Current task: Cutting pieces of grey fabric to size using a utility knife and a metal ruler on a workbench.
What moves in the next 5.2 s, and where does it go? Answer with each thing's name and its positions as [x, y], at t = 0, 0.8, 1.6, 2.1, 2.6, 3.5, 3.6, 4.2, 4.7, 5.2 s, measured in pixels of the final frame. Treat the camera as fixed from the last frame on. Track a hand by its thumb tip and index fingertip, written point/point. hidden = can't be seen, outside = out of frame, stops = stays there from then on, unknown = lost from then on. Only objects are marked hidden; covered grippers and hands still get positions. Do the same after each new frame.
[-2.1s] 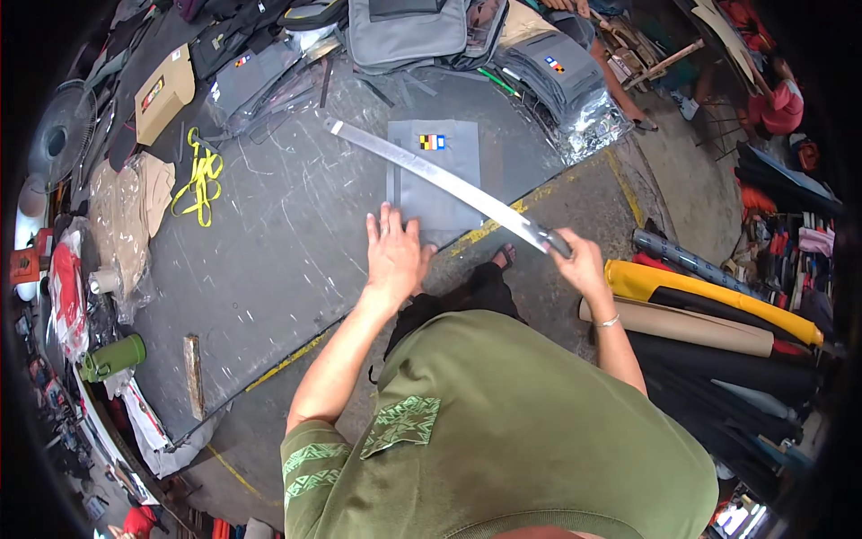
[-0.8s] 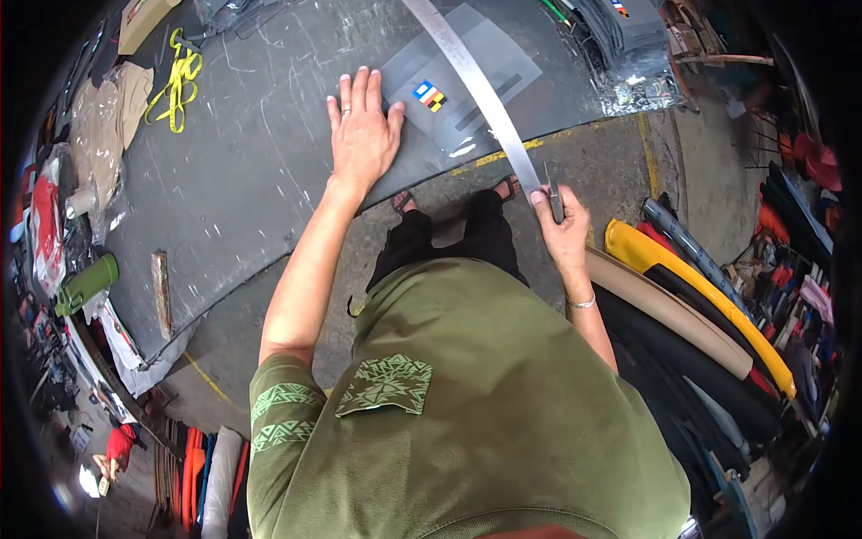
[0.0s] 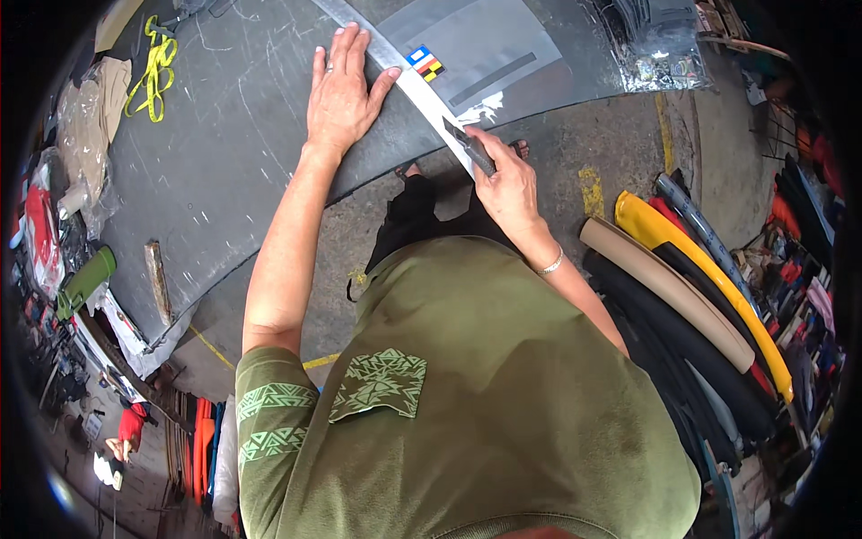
red and black utility knife: [471, 148] [467, 151] [465, 157] [468, 153] [468, 153] [468, 157] [470, 156] [474, 164] stops
left hand: [402, 72]/[369, 33] [409, 78]/[363, 32] [410, 85]/[361, 36] [416, 93]/[364, 31] [416, 95]/[362, 32] [414, 89]/[362, 37] stops
right hand: [479, 159]/[476, 130] [460, 163]/[469, 124] [461, 169]/[469, 128] [463, 165]/[470, 126] [461, 166]/[467, 126] [470, 169]/[469, 127] stops

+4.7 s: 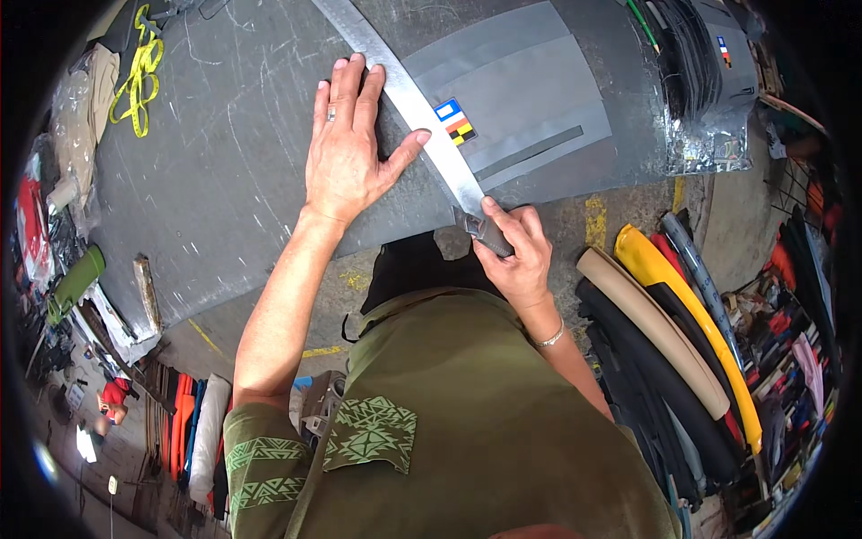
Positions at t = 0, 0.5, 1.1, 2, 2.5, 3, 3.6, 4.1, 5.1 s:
long metal ruler: [408, 100] [408, 101] [415, 104] [413, 100] [414, 97] [414, 101] [429, 114] [434, 111] [435, 118]
red and black utility knife: [490, 234] [489, 235] [493, 231] [492, 230] [492, 229] [493, 229] [518, 232] [461, 121] [448, 114]
right hand: [486, 237]/[491, 198] [486, 236]/[491, 198] [487, 235]/[492, 196] [483, 231]/[492, 196] [483, 231]/[492, 196] [483, 232]/[492, 197] [499, 236]/[516, 199] [474, 139]/[461, 88] [466, 134]/[446, 83]

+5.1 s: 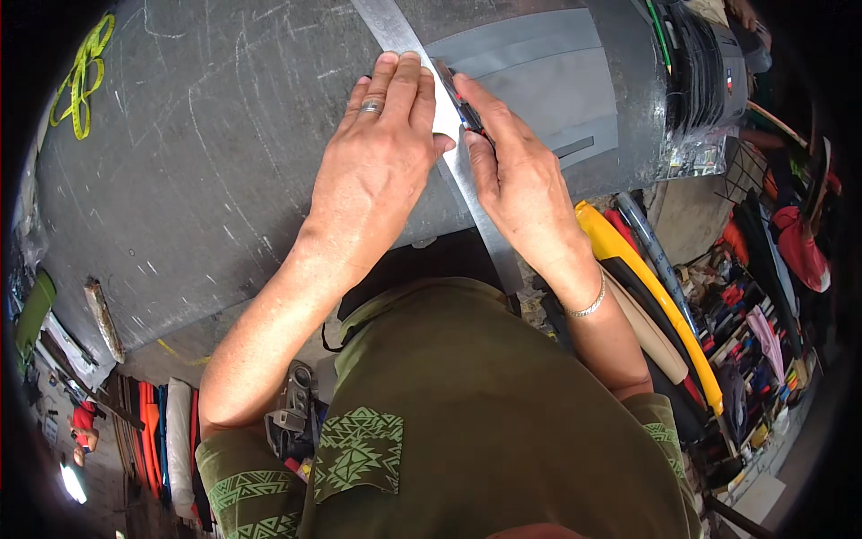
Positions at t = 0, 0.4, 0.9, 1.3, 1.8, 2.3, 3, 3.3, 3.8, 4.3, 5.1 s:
red and black utility knife: [467, 112] [468, 107] [471, 112] [478, 114] [647, 25] [446, 22] [428, 40] [432, 41] [441, 46] [432, 54] [492, 184]
left hand: [447, 142]/[430, 72] [449, 139]/[432, 71] [446, 136]/[432, 71] [446, 132]/[432, 70] [440, 130]/[418, 70] [442, 131]/[426, 69] [443, 131]/[423, 70] [444, 131]/[425, 70] [448, 130]/[432, 71] [442, 132]/[427, 69] [447, 121]/[429, 63]
right hand: [483, 136]/[471, 78] [488, 133]/[468, 76] [490, 139]/[469, 84] [497, 131]/[474, 73] [547, 22]/[546, 37] outside outside outside outside outside outside

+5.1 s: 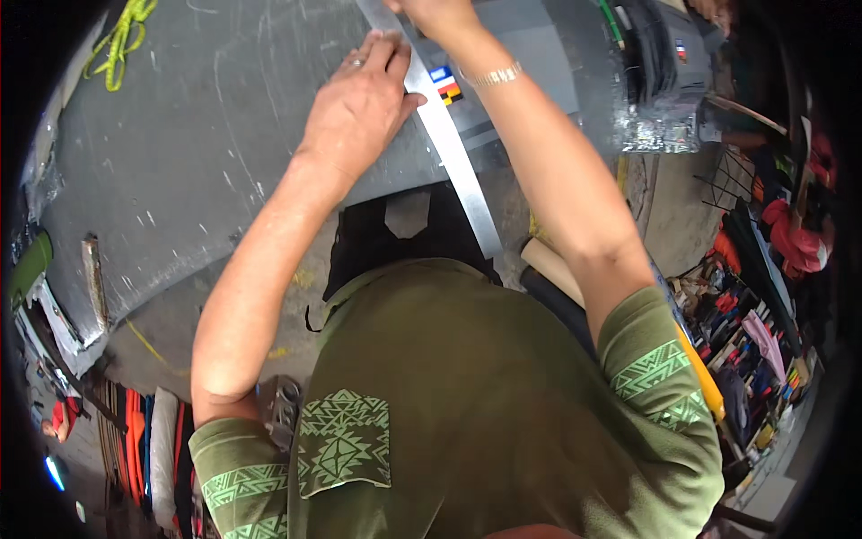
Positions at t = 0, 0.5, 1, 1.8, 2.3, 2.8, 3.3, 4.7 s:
long metal ruler: [422, 86] [419, 56] outside outside stops
red and black utility knife: [465, 139] [485, 189] [592, 59] [593, 45] stops
grey fabric panel with flag patch: [519, 61] [519, 61] [508, 81] [424, 116] [405, 120] [414, 95] [405, 94] [396, 91]
thin grey fabric strip: hidden hidden hidden [399, 51] [540, 61] [480, 76] [442, 89] hidden
left hand: [428, 92]/[414, 44] [417, 72]/[402, 30] [411, 62]/[379, 20] [303, 82]/[304, 34] [315, 73]/[327, 34] [343, 48]/[316, 19] [425, 69]/[425, 55] unknown
right hand: outside [481, 214]/[506, 203] [587, 81]/[606, 66] [388, 72]/[377, 29] [593, 17]/[580, 12] [552, 51]/[554, 39] [465, 81]/[491, 45] [477, 26]/[486, 35]

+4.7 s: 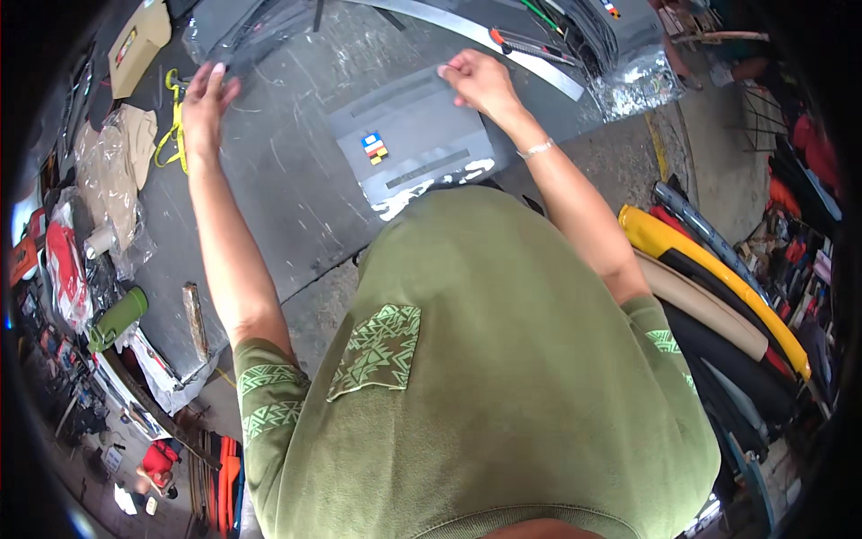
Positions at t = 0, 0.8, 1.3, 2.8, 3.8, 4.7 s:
grey fabric panel with flag patch: [411, 137] [407, 105] [404, 35] [424, 115] [422, 96] [427, 112]
left hand: [226, 71]/[219, 70] [320, 123]/[314, 111] [211, 114]/[199, 79] [364, 152]/[357, 146] [404, 140]/[364, 108] [362, 134]/[357, 125]
right hand: [445, 70]/[458, 74] [499, 80]/[496, 65] [629, 28]/outside [504, 158]/[504, 143] [477, 133]/[467, 118] [497, 131]/[494, 116]

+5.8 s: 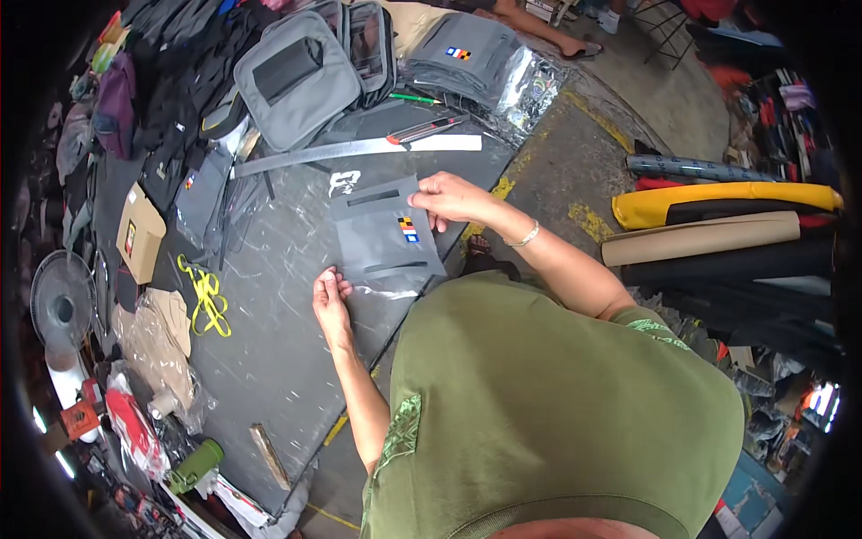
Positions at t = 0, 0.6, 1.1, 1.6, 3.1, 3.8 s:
grey fabric panel with flag patch: [385, 233] outside [526, 4] [532, 4] hidden hidden
grey fabric panel with flag patch: [463, 54] [463, 54] [463, 54] [463, 54] [467, 44] [480, 71]
left hand: [332, 274]/[337, 268] [332, 274]/[333, 269] [343, 275]/[341, 268] [377, 236]/[377, 232] [438, 81]/[419, 89] [492, 135]/[489, 138]
right hand: [414, 198]/[428, 209] outside outside [602, 4]/outside [476, 96]/[474, 113] [535, 91]/[534, 103]

